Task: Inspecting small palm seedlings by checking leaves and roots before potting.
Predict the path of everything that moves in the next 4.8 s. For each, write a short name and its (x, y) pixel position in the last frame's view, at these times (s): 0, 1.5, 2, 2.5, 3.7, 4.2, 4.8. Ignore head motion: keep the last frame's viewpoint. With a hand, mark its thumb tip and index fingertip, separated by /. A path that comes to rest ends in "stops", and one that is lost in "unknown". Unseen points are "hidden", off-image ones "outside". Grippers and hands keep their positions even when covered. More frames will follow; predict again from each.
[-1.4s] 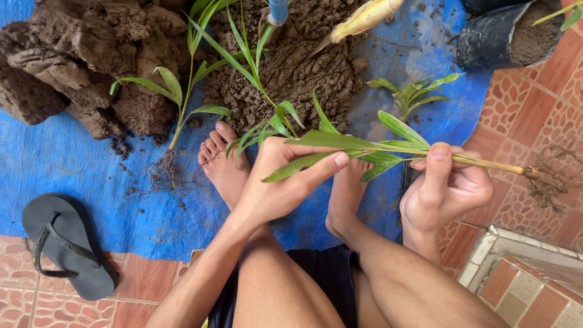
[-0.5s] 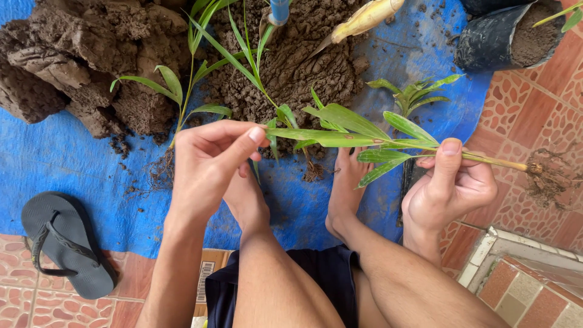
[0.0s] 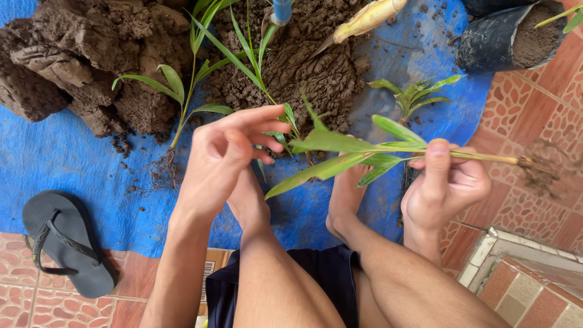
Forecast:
palm seedling with long fibrous roots: (414, 150) (386, 142) (390, 130) (380, 133) (371, 149) (384, 135) (369, 161)
left hand: (238, 136)/(281, 112) (352, 170)/(355, 165) (301, 158)/(299, 157) (360, 179)/(364, 149) (329, 188)/(327, 188) (298, 192)/(301, 188) (325, 154)/(333, 140)
right hand: (437, 145)/(434, 146) (434, 125)/(416, 142) (453, 126)/(430, 141) (360, 143)/(356, 140) (422, 130)/(401, 145) (448, 123)/(424, 141) (416, 132)/(402, 155)

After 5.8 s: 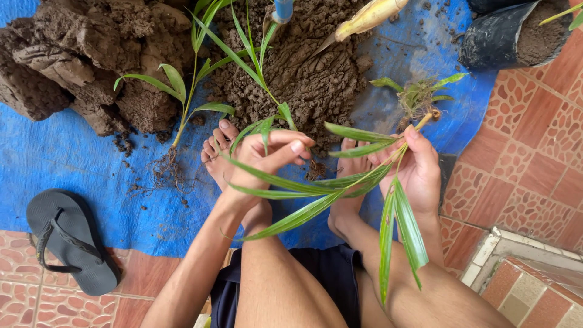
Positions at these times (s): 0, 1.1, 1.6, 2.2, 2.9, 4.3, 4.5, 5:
palm seedling with long fibrous roots: (373, 171) (383, 172) (367, 169) (370, 168) (369, 169) (358, 172) (363, 171) (369, 168)
left hand: (297, 147)/(304, 139) (301, 162)/(303, 149) (339, 173)/(346, 162) (302, 164)/(303, 154) (335, 186)/(342, 134) (325, 182)/(333, 155) (325, 170)/(332, 159) (307, 171)/(305, 136)
right hand: (414, 130)/(403, 149) (406, 136)/(400, 154) (373, 145)/(369, 161) (380, 140)/(373, 157) (384, 138)/(374, 156) (366, 149)/(361, 165) (372, 147)/(365, 165) (383, 140)/(375, 156)

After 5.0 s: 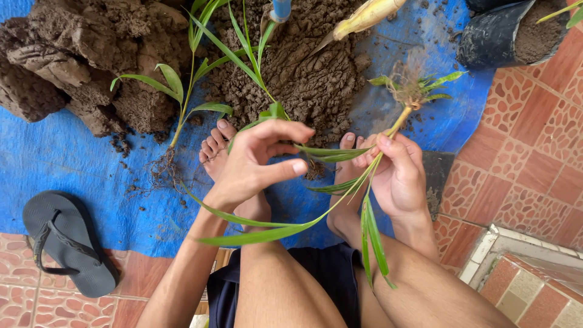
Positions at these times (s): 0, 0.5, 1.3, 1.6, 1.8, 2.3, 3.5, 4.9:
palm seedling with long fibrous roots: (370, 167) (373, 167) (369, 169) (373, 169) (365, 163) (374, 158) (408, 158) (373, 159)
left hand: (308, 169)/(306, 135) (332, 160)/(335, 155) (331, 163)/(335, 157) (305, 160)/(307, 155) (307, 163)/(307, 158) (297, 165)/(292, 159) (271, 134)/(286, 137) (285, 124)/(285, 104)
right hand: (384, 138)/(376, 155) (385, 139)/(377, 157) (380, 141)/(372, 160) (386, 135)/(378, 154) (380, 135)/(366, 149) (402, 127)/(386, 122) (447, 128)/(433, 110) (342, 152)/(340, 142)

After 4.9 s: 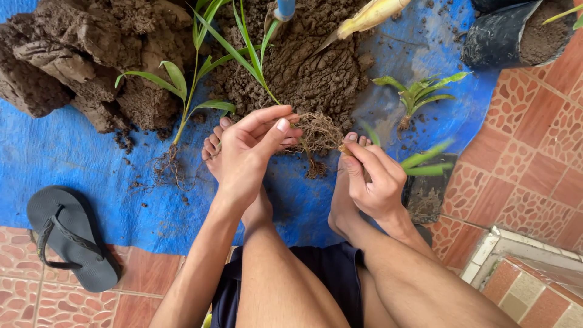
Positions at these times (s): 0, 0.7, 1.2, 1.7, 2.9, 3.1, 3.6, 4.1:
palm seedling with long fibrous roots: (373, 159) (378, 150) (378, 153) (380, 152) (378, 153) (377, 153) (377, 153) (384, 147)
left hand: (286, 124)/(286, 104) (289, 145)/(264, 89) (317, 160)/(321, 139) (301, 141)/(305, 138) (310, 165)/(317, 148) (308, 160)/(315, 148) (307, 159)/(311, 151) (282, 149)/(286, 148)
right hand: (343, 152)/(341, 142) (361, 151)/(363, 142) (355, 153)/(358, 145) (357, 151)/(359, 145) (353, 153)/(354, 149) (354, 152)/(356, 148) (358, 150)/(354, 145) (367, 147)/(363, 141)

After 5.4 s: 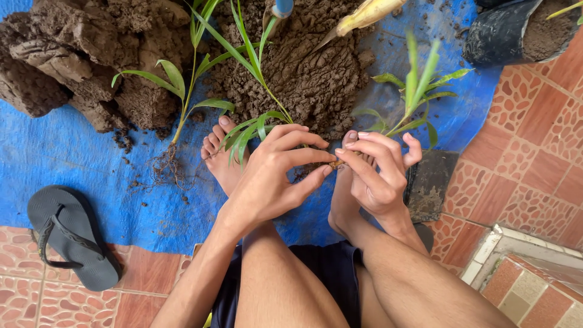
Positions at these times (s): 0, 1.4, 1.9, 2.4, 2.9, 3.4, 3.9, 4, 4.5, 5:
palm seedling with long fibrous roots: (390, 133) (428, 133) (430, 102) (511, 108) (465, 93) (452, 101) stops
palm seedling with fan-shaped fronds: (272, 97) (272, 97) (272, 97) (272, 97) (272, 97) (272, 97) (272, 97) (274, 103) (316, 155) (324, 143)
left hand: (324, 174)/(329, 161) (330, 181)/(333, 147) (300, 164)/(298, 182) (288, 161)/(290, 164) (282, 159)/(284, 161) (282, 156)/(276, 180) (277, 159)/(278, 161) (274, 156)/(275, 151) (258, 143)/(217, 114) (251, 117)/(254, 123)
right hand: (347, 152)/(336, 153) (393, 138)/(387, 131) (426, 126)/(428, 121) (493, 122)/(495, 116) (450, 117)/(447, 115) (383, 119)/(386, 117) (299, 145)/(303, 141) (299, 147)/(303, 144) (302, 171)/(304, 163) (312, 157)/(315, 158)

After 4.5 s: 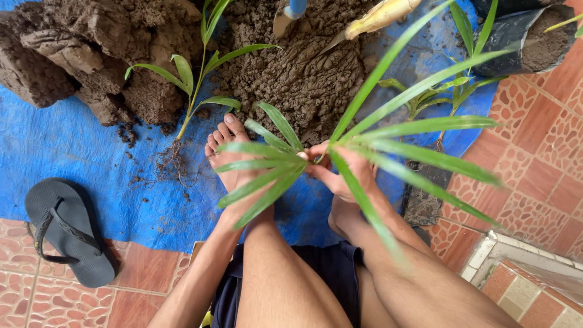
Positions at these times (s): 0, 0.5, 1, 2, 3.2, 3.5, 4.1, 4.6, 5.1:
palm seedling with fan-shaped fronds: (326, 151) (334, 140) (348, 136) (355, 111) (356, 109) (357, 108) (351, 103) (344, 106) (353, 109)
left hand: (263, 141)/(224, 111) (259, 114)/(262, 120) (197, 101)/(213, 100) (316, 163)/(317, 160) (312, 166)/(316, 162) (307, 169)/(316, 163) (311, 176)/(320, 167) (312, 173)/(320, 173) (302, 159)/(312, 167)
right hand: (307, 170)/(309, 161) (318, 155)/(321, 157) (334, 152)/(332, 148) (339, 134)/(332, 126) (332, 136)/(330, 126) (334, 133)/(330, 123) (331, 134)/(326, 125) (327, 139)/(323, 130) (335, 133)/(330, 123)

